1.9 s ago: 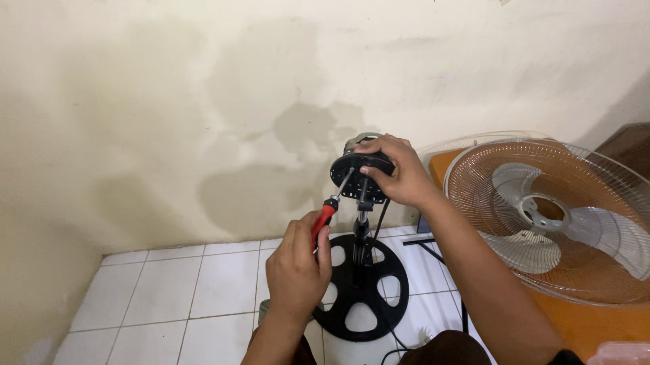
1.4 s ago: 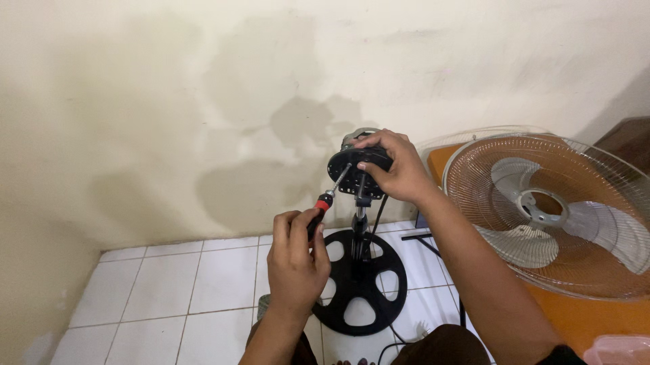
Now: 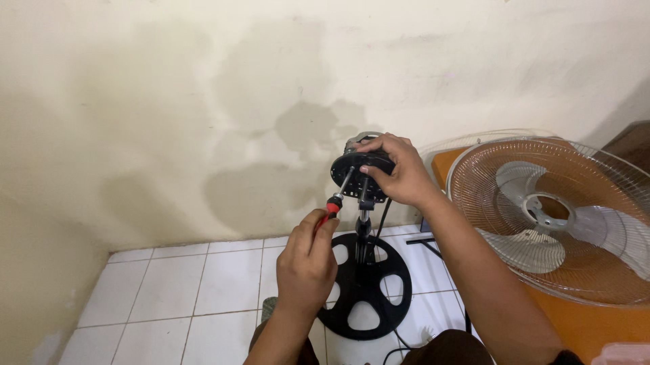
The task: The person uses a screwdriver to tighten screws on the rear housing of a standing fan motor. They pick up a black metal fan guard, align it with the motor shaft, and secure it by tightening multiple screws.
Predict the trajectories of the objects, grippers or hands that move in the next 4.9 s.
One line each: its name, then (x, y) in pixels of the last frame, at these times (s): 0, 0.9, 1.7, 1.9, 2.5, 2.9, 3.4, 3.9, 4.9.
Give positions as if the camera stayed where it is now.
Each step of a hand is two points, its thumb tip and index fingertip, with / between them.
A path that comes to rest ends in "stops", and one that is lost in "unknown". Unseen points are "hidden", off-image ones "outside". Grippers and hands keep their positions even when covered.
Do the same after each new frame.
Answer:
left hand: (324, 230)/(331, 214) (331, 231)/(318, 215) (328, 232)/(322, 218) (332, 234)/(323, 214) (321, 233)/(313, 219) (321, 234)/(318, 220) (333, 241)/(328, 220) (331, 232)/(318, 218) (331, 229)/(321, 214)

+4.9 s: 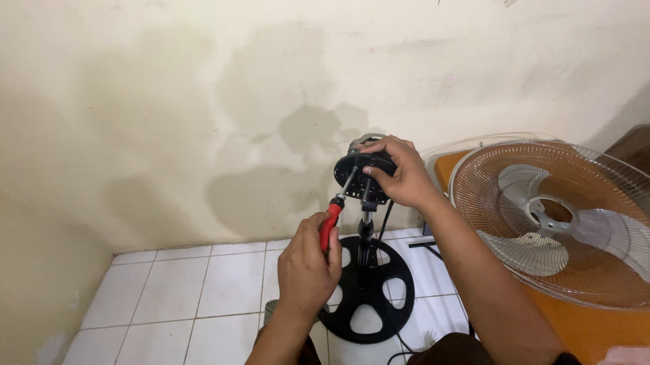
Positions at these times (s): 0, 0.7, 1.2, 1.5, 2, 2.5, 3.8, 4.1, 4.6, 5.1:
left hand: (335, 230)/(325, 216) (325, 222)/(319, 211) (331, 228)/(331, 214) (329, 224)/(322, 214) (338, 225)/(328, 213) (330, 219)/(325, 206) (334, 221)/(329, 201) (335, 223)/(331, 203) (330, 223)/(319, 200) (330, 224)/(332, 197)

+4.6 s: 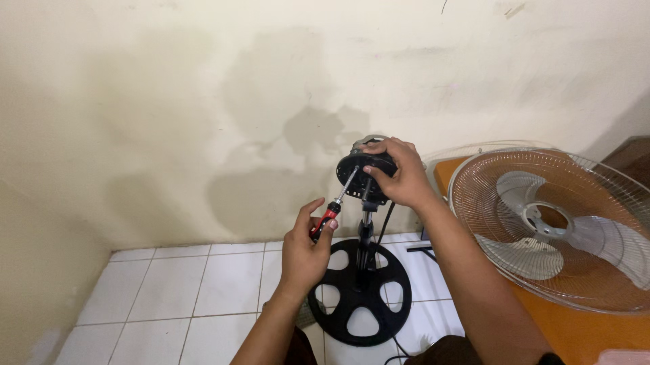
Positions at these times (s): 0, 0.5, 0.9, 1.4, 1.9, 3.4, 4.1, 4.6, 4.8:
red and black screwdriver: (334, 208) (334, 212) (328, 207) (332, 206) (356, 215) (581, 327) (594, 360) stops
round black mounting plate: (369, 176) (367, 177) (373, 175) (389, 165) stops
left hand: (334, 222)/(324, 200) (334, 223)/(337, 197) (327, 221)/(329, 190) (329, 216)/(334, 191) (353, 223)/(359, 198) (572, 333)/(590, 314) (588, 364)/(602, 351) stops
right hand: (367, 170)/(371, 156) (364, 170)/(369, 154) (375, 165)/(376, 139) (449, 133)/(453, 122) (511, 155)/(499, 145) outside outside outside outside

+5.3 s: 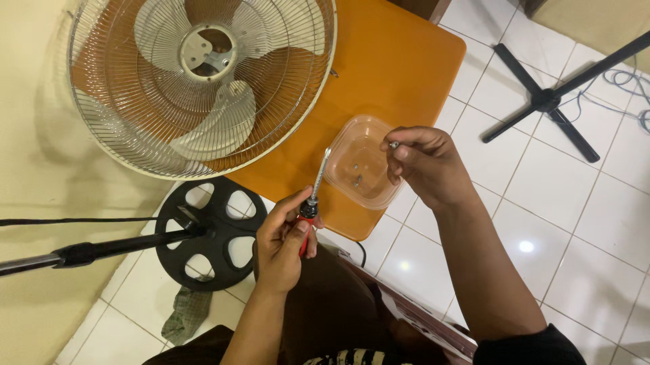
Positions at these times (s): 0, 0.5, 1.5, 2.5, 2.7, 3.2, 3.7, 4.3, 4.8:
red and black screwdriver: (309, 209) (289, 214) outside outside outside outside outside (10, 362) (36, 346)
small silver screw: (393, 145) (374, 155) (96, 263) outside outside outside outside outside outside
left hand: (306, 221)/(309, 190) (285, 228)/(288, 195) outside outside outside outside outside outside (48, 355)/(12, 334)
right hand: (400, 150)/(397, 140) (387, 153)/(378, 151) (113, 267)/(97, 257) outside outside outside outside outside outside

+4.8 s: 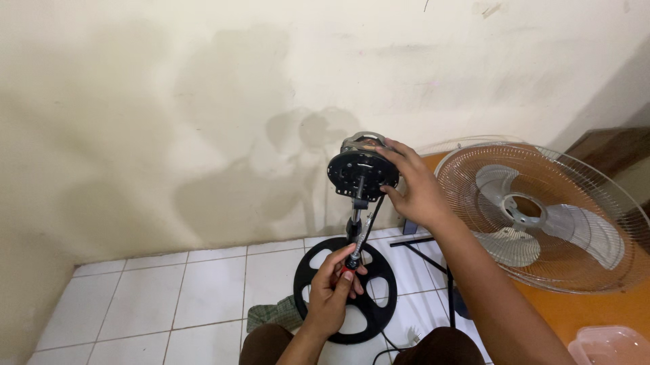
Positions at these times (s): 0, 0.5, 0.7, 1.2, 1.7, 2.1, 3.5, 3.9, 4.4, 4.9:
red and black screwdriver: (353, 261) (353, 264) (352, 264) (352, 265) (352, 262) (352, 259) (354, 238) stops
small silver screw: (369, 217) (368, 221) (368, 218) (366, 220) (367, 218) (368, 214) (367, 197) stops
left hand: (351, 270)/(354, 245) (350, 274)/(354, 249) (349, 273)/(352, 248) (350, 275)/(352, 248) (350, 273)/(352, 247) (350, 268)/(354, 243) (355, 248)/(356, 225) (353, 249)/(356, 225) (355, 248)/(353, 221) (353, 247)/(352, 220)
right hand: (382, 193)/(377, 149) (378, 189)/(381, 151) (378, 187)/(382, 151) (379, 182)/(381, 151) (378, 181)/(381, 150) (378, 179)/(380, 150) (372, 186)/(376, 155) (373, 186)/(377, 156) (373, 188)/(376, 157) (367, 203)/(378, 163)

